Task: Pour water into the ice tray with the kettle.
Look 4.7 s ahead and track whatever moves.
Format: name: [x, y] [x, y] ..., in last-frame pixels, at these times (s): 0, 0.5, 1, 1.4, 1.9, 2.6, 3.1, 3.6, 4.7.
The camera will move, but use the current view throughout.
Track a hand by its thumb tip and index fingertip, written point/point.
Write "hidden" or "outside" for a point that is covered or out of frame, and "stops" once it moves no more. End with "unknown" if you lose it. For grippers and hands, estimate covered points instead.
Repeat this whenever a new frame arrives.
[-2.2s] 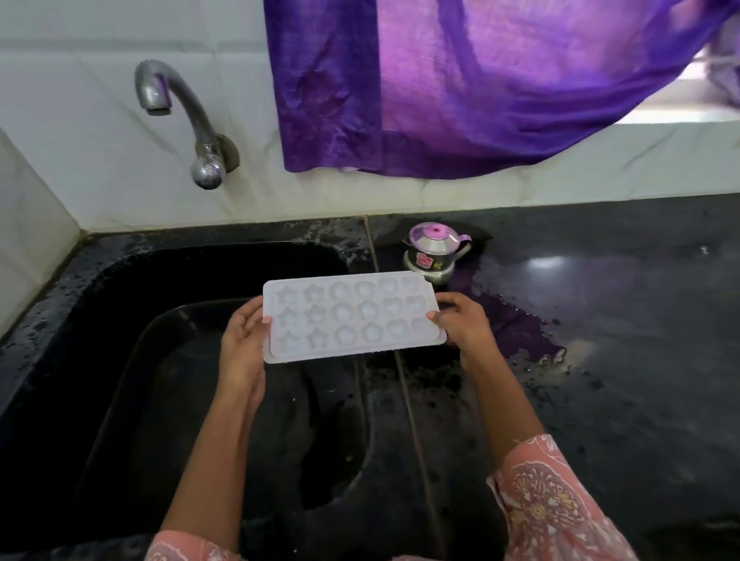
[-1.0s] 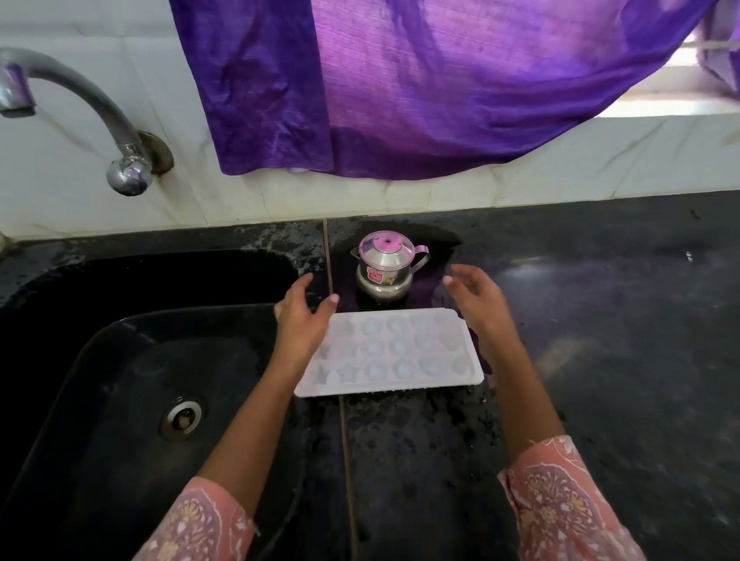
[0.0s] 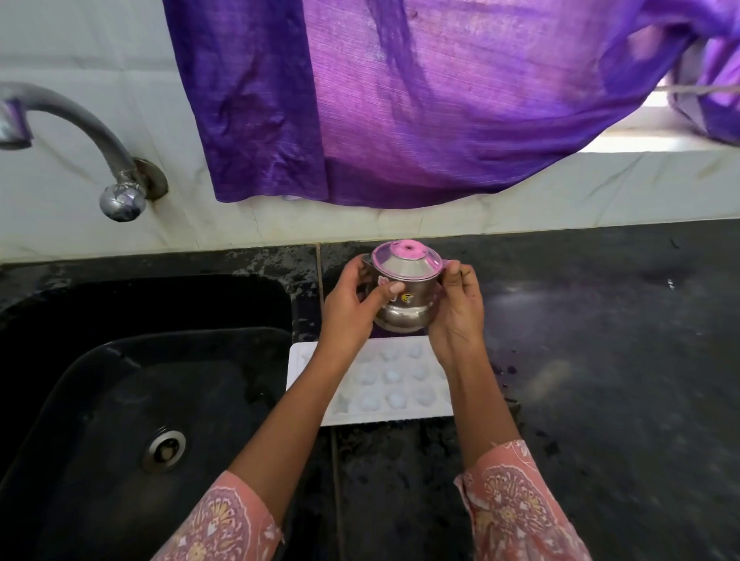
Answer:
small steel kettle with lid: [406, 287] [465, 312] [501, 328] [503, 340] [501, 342] [498, 344] [500, 345] [498, 345] [479, 339]
left hand: [399, 284]/[381, 256] [403, 332]/[363, 291] [346, 416]/[289, 340] [358, 428]/[295, 339] [359, 429]/[307, 344] [358, 427]/[302, 344] [355, 424]/[296, 344] stops
right hand: [448, 262]/[439, 270] [512, 273]/[512, 286] [536, 283]/[545, 296] [529, 295]/[542, 307] [518, 297]/[533, 308] [516, 296]/[529, 306] [516, 298]/[528, 308] [517, 298]/[530, 307] [500, 293]/[511, 299]

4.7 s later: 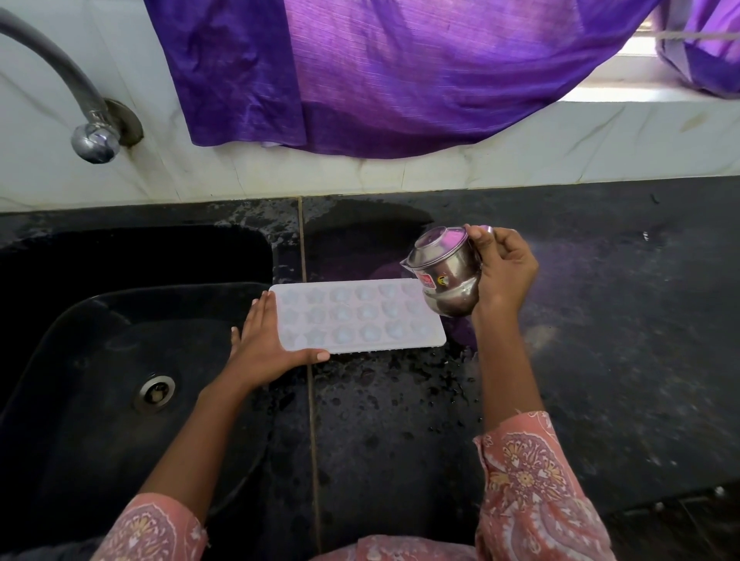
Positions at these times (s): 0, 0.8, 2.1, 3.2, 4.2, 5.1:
small steel kettle with lid: [445, 271] [440, 273] [439, 274] [417, 273] stops
right hand: [466, 226]/[476, 229] [455, 228]/[465, 232] [453, 229]/[464, 232] [433, 227]/[441, 229] [422, 226]/[435, 227] [425, 224]/[436, 225]

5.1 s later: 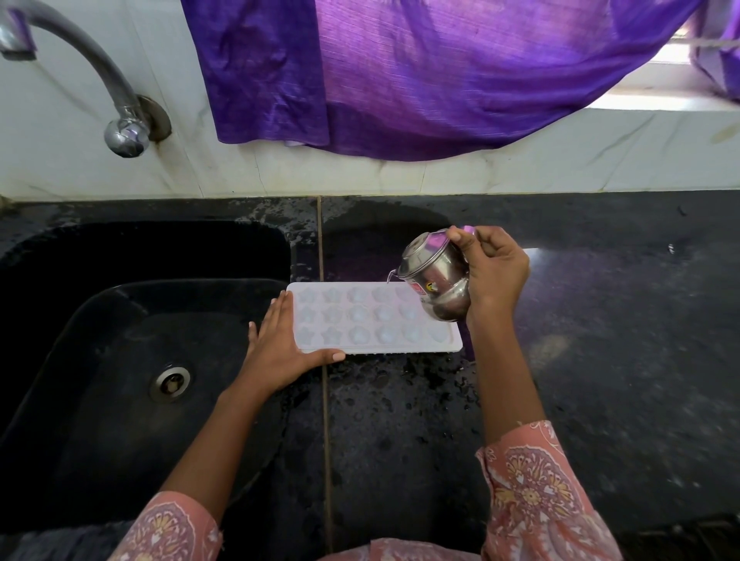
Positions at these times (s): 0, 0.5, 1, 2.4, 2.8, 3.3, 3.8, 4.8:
small steel kettle with lid: [437, 275] [435, 276] [420, 273] [407, 272] [407, 269] [402, 274] [383, 275] [378, 270]
right hand: [448, 228]/[460, 229] [448, 229]/[459, 230] [437, 227]/[448, 229] [413, 221]/[422, 223] [412, 219]/[423, 220] [417, 229]/[428, 231] [393, 230]/[401, 229] [381, 220]/[391, 217]

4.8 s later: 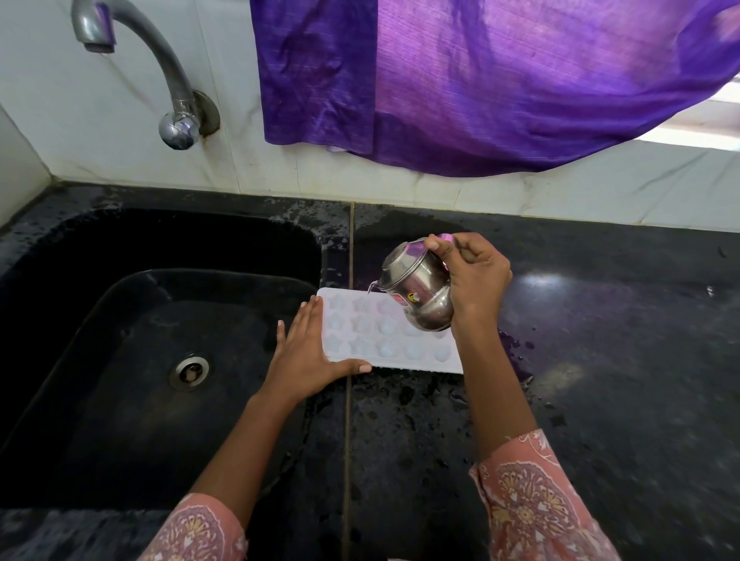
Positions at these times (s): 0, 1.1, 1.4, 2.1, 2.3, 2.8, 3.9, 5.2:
small steel kettle with lid: [417, 286] [416, 285] [404, 287] [385, 280] [385, 279] [385, 277] [418, 281] [529, 320]
right hand: [425, 236]/[437, 235] [431, 239]/[440, 241] [415, 241]/[424, 241] [388, 235]/[400, 231] [387, 233]/[398, 229] [386, 229]/[397, 226] [441, 237]/[451, 238] [544, 274]/[561, 277]

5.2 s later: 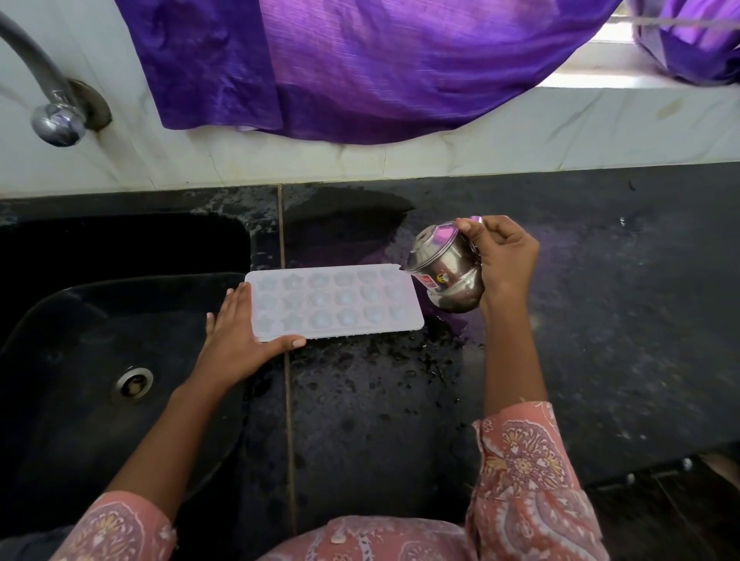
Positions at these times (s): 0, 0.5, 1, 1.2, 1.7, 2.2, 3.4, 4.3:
small steel kettle with lid: [445, 267] [446, 268] [447, 267] [447, 267] [448, 267] [447, 267] [423, 266] [425, 267]
right hand: [452, 221]/[466, 220] [450, 220]/[465, 219] [450, 219]/[466, 216] [452, 217]/[467, 216] [453, 218]/[467, 216] [452, 218]/[468, 216] [429, 218]/[441, 214] [428, 218]/[440, 214]

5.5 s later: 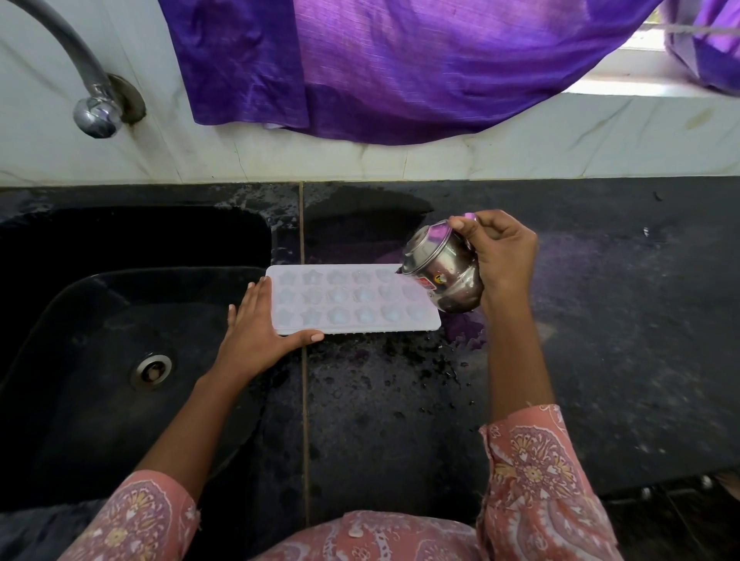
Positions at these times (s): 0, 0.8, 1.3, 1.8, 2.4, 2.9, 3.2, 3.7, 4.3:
small steel kettle with lid: [443, 267] [442, 268] [434, 267] [423, 268] [418, 268] stops
right hand: [447, 218]/[460, 215] [447, 219]/[459, 216] [444, 220]/[455, 220] [425, 222]/[437, 218] [416, 221]/[428, 216] stops

